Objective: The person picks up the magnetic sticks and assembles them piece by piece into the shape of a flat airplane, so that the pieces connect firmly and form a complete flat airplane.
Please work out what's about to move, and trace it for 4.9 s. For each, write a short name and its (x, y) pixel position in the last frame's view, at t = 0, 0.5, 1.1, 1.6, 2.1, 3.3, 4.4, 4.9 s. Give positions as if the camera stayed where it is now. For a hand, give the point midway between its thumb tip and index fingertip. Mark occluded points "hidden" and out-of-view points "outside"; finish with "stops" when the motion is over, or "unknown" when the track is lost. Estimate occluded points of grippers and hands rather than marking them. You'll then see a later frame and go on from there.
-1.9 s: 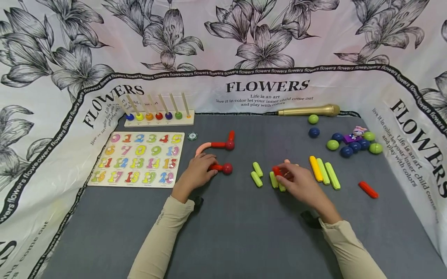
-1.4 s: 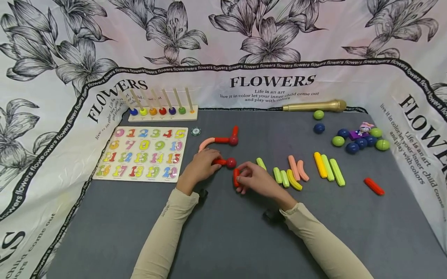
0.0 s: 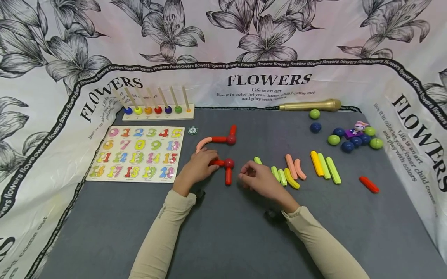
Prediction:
blue magnetic ball: (316, 127) (316, 127) (316, 127) (316, 127) (316, 127) (306, 131) (254, 163) (239, 181)
left hand: (223, 164) (223, 155) (236, 165) stops
right hand: (243, 176) (277, 154) (319, 135) (331, 138) (329, 137) (306, 133) (255, 165) (241, 182)

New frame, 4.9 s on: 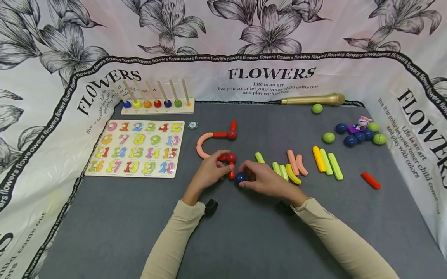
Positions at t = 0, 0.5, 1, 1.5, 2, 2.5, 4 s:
blue magnetic ball: (241, 178) (241, 167) (246, 133) (248, 115) (240, 113) (235, 114) (233, 114)
left hand: (235, 159) (235, 159) (229, 136) (237, 129) (238, 127) (238, 127) (236, 124)
right hand: (242, 179) (243, 169) (249, 132) (252, 115) (245, 111) (241, 112) (296, 179)

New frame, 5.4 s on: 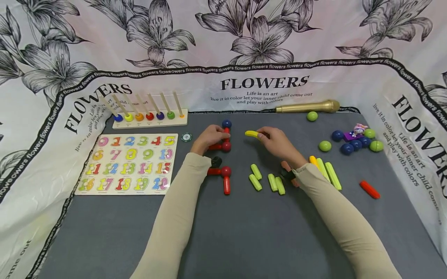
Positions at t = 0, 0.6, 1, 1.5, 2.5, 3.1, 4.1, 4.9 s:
curved yellow magnetic stick: (254, 134) (241, 120) (239, 120) (240, 121) stops
green magnetic ball: (312, 116) (312, 116) (312, 116) (312, 116) (312, 116) (312, 116) (301, 122) (258, 130)
left hand: (231, 135) (230, 135) (231, 135) (231, 135) (235, 125) stops
right hand: (260, 135) (248, 120) (246, 119) (246, 124) (249, 125) (290, 115) (301, 122) (259, 131)

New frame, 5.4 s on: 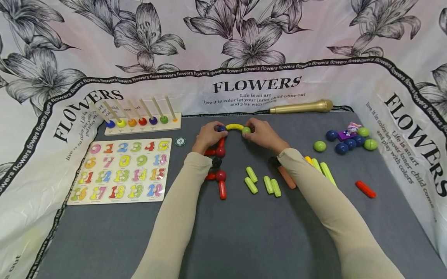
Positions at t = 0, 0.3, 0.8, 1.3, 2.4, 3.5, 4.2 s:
straight pink magnetic stick: (287, 177) (287, 177) (287, 177) (287, 177) (252, 148) (248, 142) (249, 140)
right hand: (247, 132) (249, 130) (270, 137) (284, 170) (256, 145) (252, 137) (289, 137)

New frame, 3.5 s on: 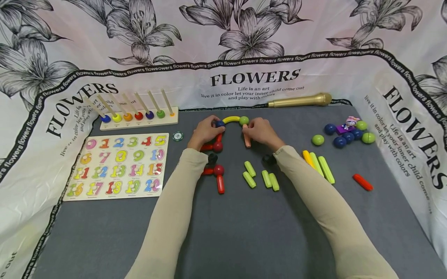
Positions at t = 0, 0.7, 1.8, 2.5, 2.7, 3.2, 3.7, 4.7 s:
green magnetic ball: (319, 140) (319, 140) (294, 143) (252, 150) (252, 150) (251, 149) (251, 149) hidden
short green magnetic stick: (249, 169) (249, 169) (249, 169) (249, 169) (249, 169) (249, 169) (249, 169) (244, 156)
left hand: (225, 125) (226, 125) (226, 125) (226, 125) (226, 125) (226, 125) (226, 125) (219, 146)
right hand: (250, 132) (287, 131) (292, 142) (252, 150) (250, 151) (247, 151) (249, 150) (248, 160)

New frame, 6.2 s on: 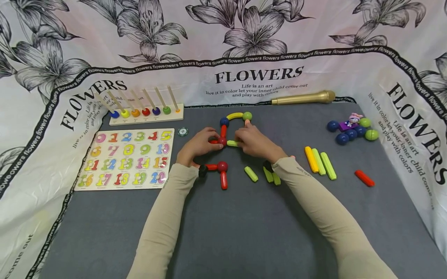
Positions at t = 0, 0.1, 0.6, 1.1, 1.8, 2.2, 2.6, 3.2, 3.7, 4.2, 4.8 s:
blue magnetic ball: (333, 126) (333, 126) (333, 126) (333, 126) (333, 126) (333, 126) (329, 128) (323, 130) (296, 141) (258, 163) (226, 191)
left hand: (224, 144) (224, 144) (222, 139) (224, 162) (229, 167) stops
right hand: (241, 144) (241, 144) (254, 142) (280, 147) (275, 161) (289, 149) (321, 129) (322, 131) (296, 142) (259, 165) (228, 191)

